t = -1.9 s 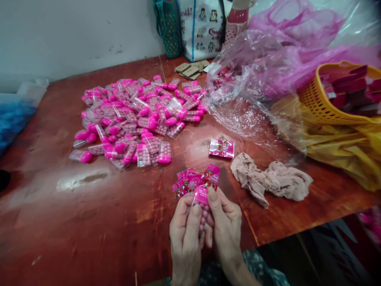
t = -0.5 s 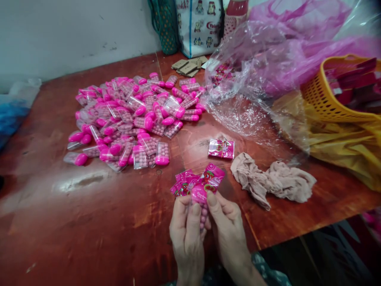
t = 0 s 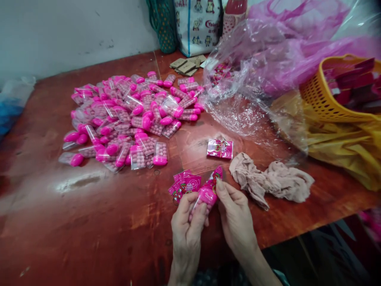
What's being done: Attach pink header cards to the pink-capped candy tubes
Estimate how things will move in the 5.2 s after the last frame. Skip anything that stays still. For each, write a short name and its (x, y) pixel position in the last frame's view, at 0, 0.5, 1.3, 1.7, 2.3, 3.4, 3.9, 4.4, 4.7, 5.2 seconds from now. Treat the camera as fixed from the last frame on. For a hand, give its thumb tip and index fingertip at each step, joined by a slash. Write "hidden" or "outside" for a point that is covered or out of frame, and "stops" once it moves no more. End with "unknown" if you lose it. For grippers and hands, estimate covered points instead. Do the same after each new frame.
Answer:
pink-capped candy tube: (202, 203) (221, 236) (195, 199) (181, 201) (182, 203) (190, 217) (202, 227) (176, 208) (168, 205) (147, 218)
pink printed header sleeve: (214, 180) (236, 170) (212, 203) (200, 193) (198, 192) (200, 203) (210, 201) (196, 204) (188, 200) (166, 203)
left hand: (205, 203)/(204, 200) (212, 217)/(216, 228) (190, 201)/(193, 192) (180, 205)/(177, 193) (179, 207)/(175, 195) (188, 221)/(189, 207) (200, 231)/(200, 216) (170, 209)/(171, 200) (164, 206)/(163, 196) (143, 216)/(145, 212)
right hand: (218, 184)/(214, 197) (233, 172)/(229, 188) (207, 187)/(205, 190) (224, 184)/(216, 172) (210, 190)/(204, 183) (204, 202)/(192, 196) (218, 200)/(208, 192) (213, 189)/(201, 192) (189, 207)/(190, 201) (191, 230)/(192, 227)

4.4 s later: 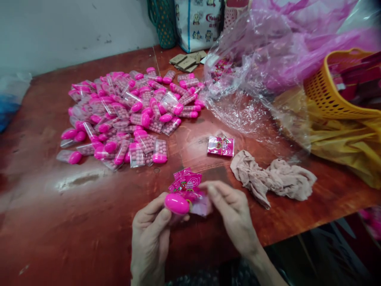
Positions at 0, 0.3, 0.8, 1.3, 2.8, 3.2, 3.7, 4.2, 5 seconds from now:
pink-capped candy tube: (177, 207) (168, 203) (147, 217) (136, 260) (192, 275) (186, 280) (183, 267) (180, 272) (160, 265)
pink printed header sleeve: (196, 203) (188, 199) (166, 202) (161, 248) (152, 261) (142, 262) (134, 248) (140, 251) (132, 236)
left hand: (171, 208)/(171, 198) (164, 204)/(163, 194) (142, 214)/(145, 211) (131, 258)/(135, 243) (138, 280)/(137, 261) (145, 265)/(127, 236) (147, 258)/(160, 252) (153, 280)/(170, 256) (148, 259)/(158, 246)
right hand: (214, 187)/(202, 190) (189, 205)/(191, 200) (192, 229)/(193, 225) (180, 269)/(175, 267) outside/(187, 263) outside/(174, 249) (174, 283)/(170, 256) outside (168, 274)/(167, 279)

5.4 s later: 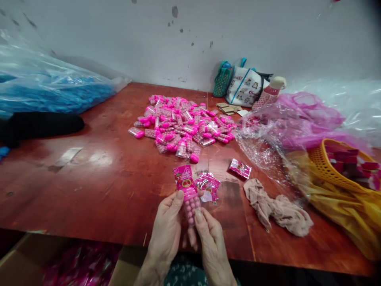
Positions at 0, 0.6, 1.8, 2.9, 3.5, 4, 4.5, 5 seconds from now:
pink-capped candy tube: (192, 206) (194, 203) (205, 206) (201, 204) (203, 209) (200, 208) (200, 206) (206, 208)
pink printed header sleeve: (185, 180) (187, 180) (221, 192) (214, 187) (209, 184) (204, 186) (207, 185) (209, 189)
left hand: (187, 190)/(195, 189) (190, 195)/(191, 197) (205, 208)/(209, 220) (207, 206)/(207, 218) (197, 205)/(205, 195) (194, 196)/(199, 201) (194, 188)/(200, 195) (204, 202)/(209, 202)
right hand: (197, 212)/(191, 227) (196, 214)/(190, 227) (208, 203)/(203, 206) (210, 205)/(202, 208) (209, 202)/(204, 202) (206, 202)/(194, 208) (206, 200)/(197, 204) (205, 208)/(199, 214)

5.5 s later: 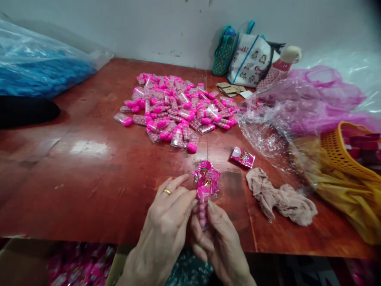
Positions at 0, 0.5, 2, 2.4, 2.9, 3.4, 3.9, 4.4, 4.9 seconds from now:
pink-capped candy tube: (202, 209) (203, 206) (202, 197) (201, 202) (202, 200) (209, 204) (205, 199) (205, 199) (202, 198)
pink printed header sleeve: (205, 183) (207, 181) (196, 174) (192, 179) (194, 182) (215, 189) (212, 189) (215, 191) (208, 192)
left hand: (192, 204)/(205, 199) (199, 194)/(196, 203) (202, 180)/(206, 182) (199, 188)/(204, 190) (197, 193)/(206, 196) (216, 213)/(219, 204) (211, 206)/(204, 194) (206, 207)/(206, 195) (202, 206)/(200, 200)
right hand: (207, 204)/(204, 223) (205, 202)/(201, 217) (200, 200)/(195, 209) (197, 208)/(196, 214) (199, 203)/(194, 198) (215, 194)/(207, 196) (205, 196)/(200, 197) (205, 197)/(201, 197) (197, 199)/(195, 202)

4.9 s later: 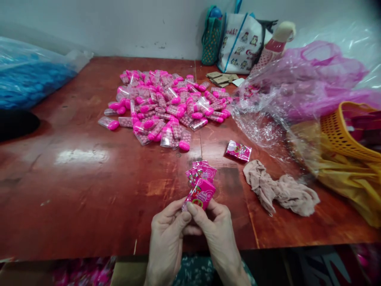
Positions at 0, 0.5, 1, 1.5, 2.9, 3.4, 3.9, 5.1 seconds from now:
pink-capped candy tube: (195, 202) (198, 206) (176, 234) (172, 243) hidden hidden hidden hidden
pink printed header sleeve: (201, 195) (199, 205) (174, 239) (170, 251) hidden hidden hidden hidden
left hand: (194, 211)/(193, 204) (191, 221)/(189, 211) (171, 240)/(172, 222) (170, 237)/(171, 225) unknown
right hand: (189, 204)/(187, 206) (188, 216)/(186, 218) (175, 237)/(176, 220) (174, 243)/(168, 231) (271, 184)/(270, 177) (219, 184)/(221, 177) (209, 179)/(206, 183) (234, 182)/(224, 190)

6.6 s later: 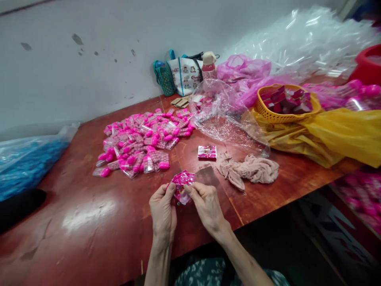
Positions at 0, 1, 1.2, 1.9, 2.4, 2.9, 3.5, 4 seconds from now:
pink printed header sleeve: (180, 191) (172, 197) (171, 199) (138, 202) (123, 198) (129, 196) (139, 192) (143, 186)
pink-capped candy tube: (164, 160) (164, 160) (164, 160) (164, 160) (166, 161) (153, 193) (164, 201) (173, 194)
left hand: (178, 184)/(175, 187) (163, 191)/(166, 194) (163, 189)/(164, 192) (128, 196)/(123, 197) (111, 194)/(106, 196) (114, 192)/(118, 195) (137, 187)/(134, 182) (153, 189)/(157, 190)
right hand: (187, 186)/(188, 201) (175, 198)/(177, 208) (176, 195)/(177, 206) (171, 171)/(163, 169) (166, 165)/(162, 162) (140, 190)/(148, 191) (151, 198)/(156, 193) (162, 196)/(168, 196)

